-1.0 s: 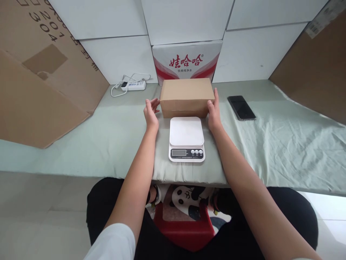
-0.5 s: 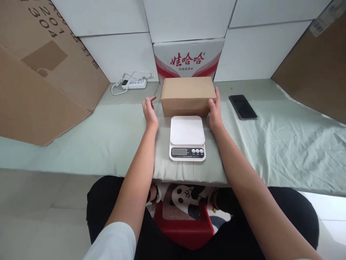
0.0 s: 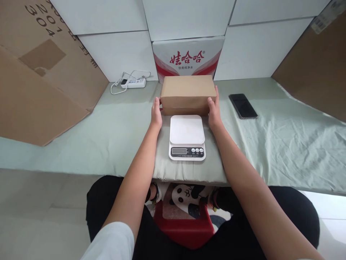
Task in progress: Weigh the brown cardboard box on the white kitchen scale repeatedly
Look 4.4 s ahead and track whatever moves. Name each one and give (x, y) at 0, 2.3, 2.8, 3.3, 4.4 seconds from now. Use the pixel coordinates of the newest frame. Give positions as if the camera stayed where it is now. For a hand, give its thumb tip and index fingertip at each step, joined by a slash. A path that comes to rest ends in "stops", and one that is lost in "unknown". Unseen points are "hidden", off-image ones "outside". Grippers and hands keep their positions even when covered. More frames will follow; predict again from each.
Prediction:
small brown cardboard box: (188, 94) (195, 111) (190, 90) (190, 94) (193, 105)
left hand: (154, 93)/(165, 96) (146, 129)/(162, 113) (157, 96)/(167, 93) unknown

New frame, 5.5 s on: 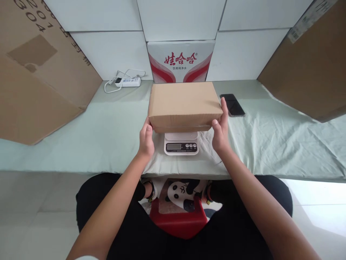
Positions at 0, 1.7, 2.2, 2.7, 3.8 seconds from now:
small brown cardboard box: (184, 107) (181, 94) (184, 83) (185, 112) (187, 94)
left hand: (147, 124)/(158, 112) (149, 100)/(162, 97) (142, 109)/(150, 90) (145, 135)/(157, 120) (144, 113)/(157, 101)
right hand: (211, 122)/(219, 97) (199, 101)/(204, 84) (211, 103)/(221, 75) (216, 137)/(225, 107) (216, 116)/(221, 88)

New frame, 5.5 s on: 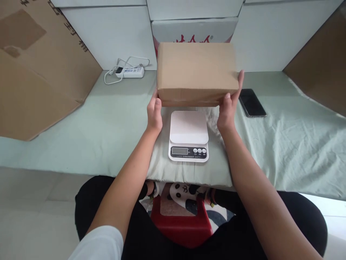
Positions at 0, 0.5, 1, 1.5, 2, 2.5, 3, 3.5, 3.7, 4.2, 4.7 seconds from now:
small brown cardboard box: (197, 74) (203, 103) (198, 109) (197, 108) (198, 107) (204, 71) (196, 87) (193, 89) stops
right hand: (226, 95)/(237, 66) (236, 129)/(248, 98) (235, 135)/(245, 104) (235, 136)/(243, 103) (240, 137)/(245, 104) (240, 99)/(246, 68) (228, 103)/(229, 82) (225, 97)/(217, 81) (224, 97)/(215, 82) (227, 94)/(226, 84) (224, 99)/(225, 80)

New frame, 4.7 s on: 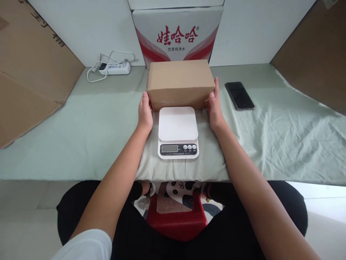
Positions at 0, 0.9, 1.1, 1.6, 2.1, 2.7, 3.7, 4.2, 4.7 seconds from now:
small brown cardboard box: (181, 84) (180, 106) (182, 108) (181, 106) (182, 106) (182, 107) (178, 77) (177, 79) (178, 80)
left hand: (142, 91)/(155, 90) (136, 140)/(148, 122) (139, 139)/(149, 119) (140, 138)/(149, 116) (141, 137)/(153, 117) (137, 136)/(146, 110) (143, 88)/(153, 80) (145, 90)/(153, 85) (143, 89)/(150, 83)
right hand: (211, 93)/(213, 73) (217, 136)/(228, 98) (219, 137)/(231, 100) (217, 127)/(228, 92) (220, 132)/(235, 94) (221, 134)/(232, 101) (208, 86)/(210, 56) (206, 87)/(203, 64) (207, 88)/(208, 65)

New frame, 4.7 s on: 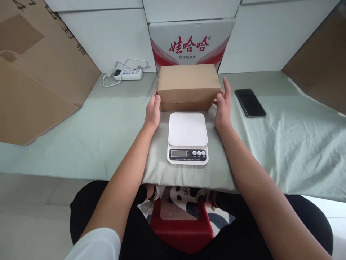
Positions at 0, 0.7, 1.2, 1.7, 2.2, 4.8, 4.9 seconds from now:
small brown cardboard box: (189, 87) (188, 87) (190, 74) (195, 105) (196, 112) (189, 88) (189, 88)
left hand: (155, 95)/(161, 89) (158, 95)/(166, 92) (157, 100)/(162, 86) (146, 133)/(160, 118) (151, 138)/(163, 124) (155, 95)/(162, 89) unknown
right hand: (218, 96)/(219, 73) (213, 97)/(217, 77) (217, 99)/(229, 68) (232, 141)/(253, 106) (231, 140)/(246, 108) (218, 94)/(221, 79) (217, 95)/(220, 79)

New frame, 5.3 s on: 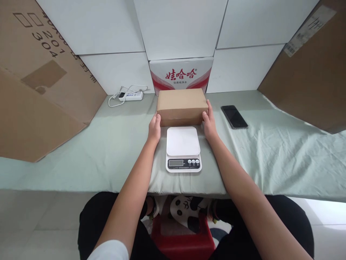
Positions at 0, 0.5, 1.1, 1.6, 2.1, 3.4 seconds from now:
small brown cardboard box: (182, 107) (183, 106) (185, 126) (186, 128) (186, 128) (181, 102)
left hand: (158, 113)/(162, 111) (156, 122)/(161, 115) (149, 147)/(158, 135) (150, 149)/(158, 137) (149, 150)/(155, 134) (152, 110)/(157, 109)
right hand: (203, 112)/(205, 99) (208, 117)/(211, 99) (217, 143)/(220, 120) (218, 145)/(220, 122) (220, 144)/(223, 120) (204, 109)/(205, 94)

